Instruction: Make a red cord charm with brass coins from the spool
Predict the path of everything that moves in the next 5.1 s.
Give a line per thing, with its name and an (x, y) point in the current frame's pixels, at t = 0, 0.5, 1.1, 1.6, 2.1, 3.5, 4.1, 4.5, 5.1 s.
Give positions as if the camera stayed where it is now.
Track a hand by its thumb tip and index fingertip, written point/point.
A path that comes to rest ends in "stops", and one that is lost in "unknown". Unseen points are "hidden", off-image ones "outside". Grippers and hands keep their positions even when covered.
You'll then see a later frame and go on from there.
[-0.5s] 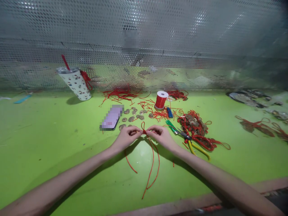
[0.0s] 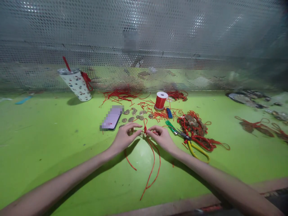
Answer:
knotted red cord: (145, 130) (144, 131) (144, 130) (144, 130) (144, 130) (139, 128) (148, 126) (148, 124) (148, 122)
left hand: (143, 131)/(143, 129) (147, 135)/(143, 137) (144, 133)/(143, 134) (145, 133)/(143, 135) (145, 133)/(142, 135) (145, 130)/(143, 130) (143, 181)/(140, 188) (145, 171)/(141, 176) (146, 126)/(144, 128)
right hand: (146, 131)/(147, 134) (147, 132)/(146, 135) (148, 131)/(148, 134) (149, 132)/(148, 134) (148, 134)/(148, 138) (139, 126)/(140, 127) (148, 118)/(150, 121) stops

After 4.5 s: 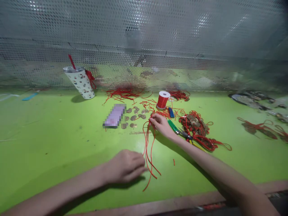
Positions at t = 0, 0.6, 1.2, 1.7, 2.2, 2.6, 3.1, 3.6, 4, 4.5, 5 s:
left hand: (147, 168)/(142, 173) (147, 125)/(146, 127) (145, 127)/(144, 124) (150, 126)/(149, 129) (149, 126)/(148, 129) (148, 126)/(149, 129) (147, 125)/(148, 128) (147, 125)/(147, 127) (147, 126)/(147, 127) (149, 132)/(149, 135) (150, 131)/(150, 132)
right hand: (149, 118)/(151, 121) (150, 118)/(151, 121) (148, 120)/(149, 122) (148, 119)/(149, 121) (150, 118)/(151, 119) (148, 120)/(149, 123) (148, 120)/(149, 125) (147, 123)/(149, 125) (148, 125)/(148, 127) (148, 124)/(151, 126) (148, 123)/(150, 125)

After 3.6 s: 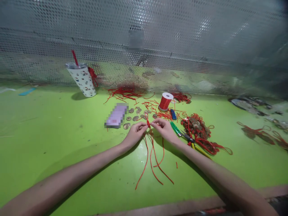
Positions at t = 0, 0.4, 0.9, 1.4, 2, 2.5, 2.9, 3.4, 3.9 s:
left hand: (150, 126)/(150, 128) (150, 127)/(149, 128) (152, 134)/(151, 136) (152, 133)/(153, 133) (147, 128)/(148, 128) (150, 128)/(148, 128) (149, 128)/(147, 127) (148, 126)/(146, 126) (149, 129)/(148, 132)
right hand: (150, 124)/(151, 126) (151, 127)/(150, 128) (151, 125)/(153, 127) (151, 124)/(152, 127) (152, 126)/(153, 124) (155, 125)/(154, 125) (150, 130)/(149, 126) stops

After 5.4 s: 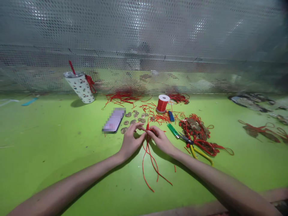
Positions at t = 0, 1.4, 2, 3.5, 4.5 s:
left hand: (145, 133)/(144, 125) (129, 135)/(131, 133) (148, 139)/(149, 136) (149, 131)/(143, 135) (148, 134)/(142, 136)
right hand: (147, 131)/(147, 133) (148, 130)/(150, 134) (147, 134)/(148, 137) (152, 126)/(153, 131) (151, 128)/(152, 131)

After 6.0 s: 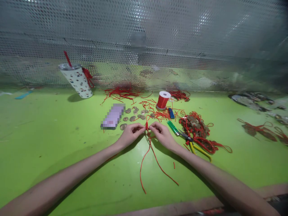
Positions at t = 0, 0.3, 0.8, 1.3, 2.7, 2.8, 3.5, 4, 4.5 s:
left hand: (147, 129)/(146, 132) (146, 128)/(146, 132) (143, 125)/(143, 125) (146, 129)/(146, 133) (150, 130)/(150, 135) (149, 134)/(149, 140) (148, 204)/(141, 198) (153, 128)/(152, 124) (153, 127)/(151, 127)
right hand: (149, 127)/(150, 131) (151, 124)/(151, 130) (148, 127)/(149, 131) (149, 127)/(150, 131) (149, 120)/(148, 124) (150, 119)/(149, 123) (151, 118)/(151, 122) (149, 121)/(150, 126) (147, 122)/(148, 126)

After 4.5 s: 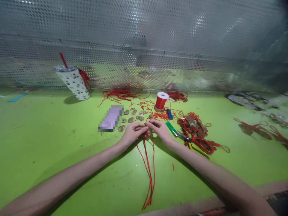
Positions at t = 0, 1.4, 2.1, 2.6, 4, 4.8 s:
left hand: (151, 128)/(149, 129) (146, 124)/(143, 123) (146, 131)/(144, 124) (143, 128)/(143, 123) (145, 128)/(141, 129) (146, 128)/(144, 129)
right hand: (145, 123)/(146, 127) (146, 125)/(145, 125) (146, 131)/(146, 131) (148, 129)/(148, 130) (148, 140)/(146, 139) (144, 129)/(142, 129)

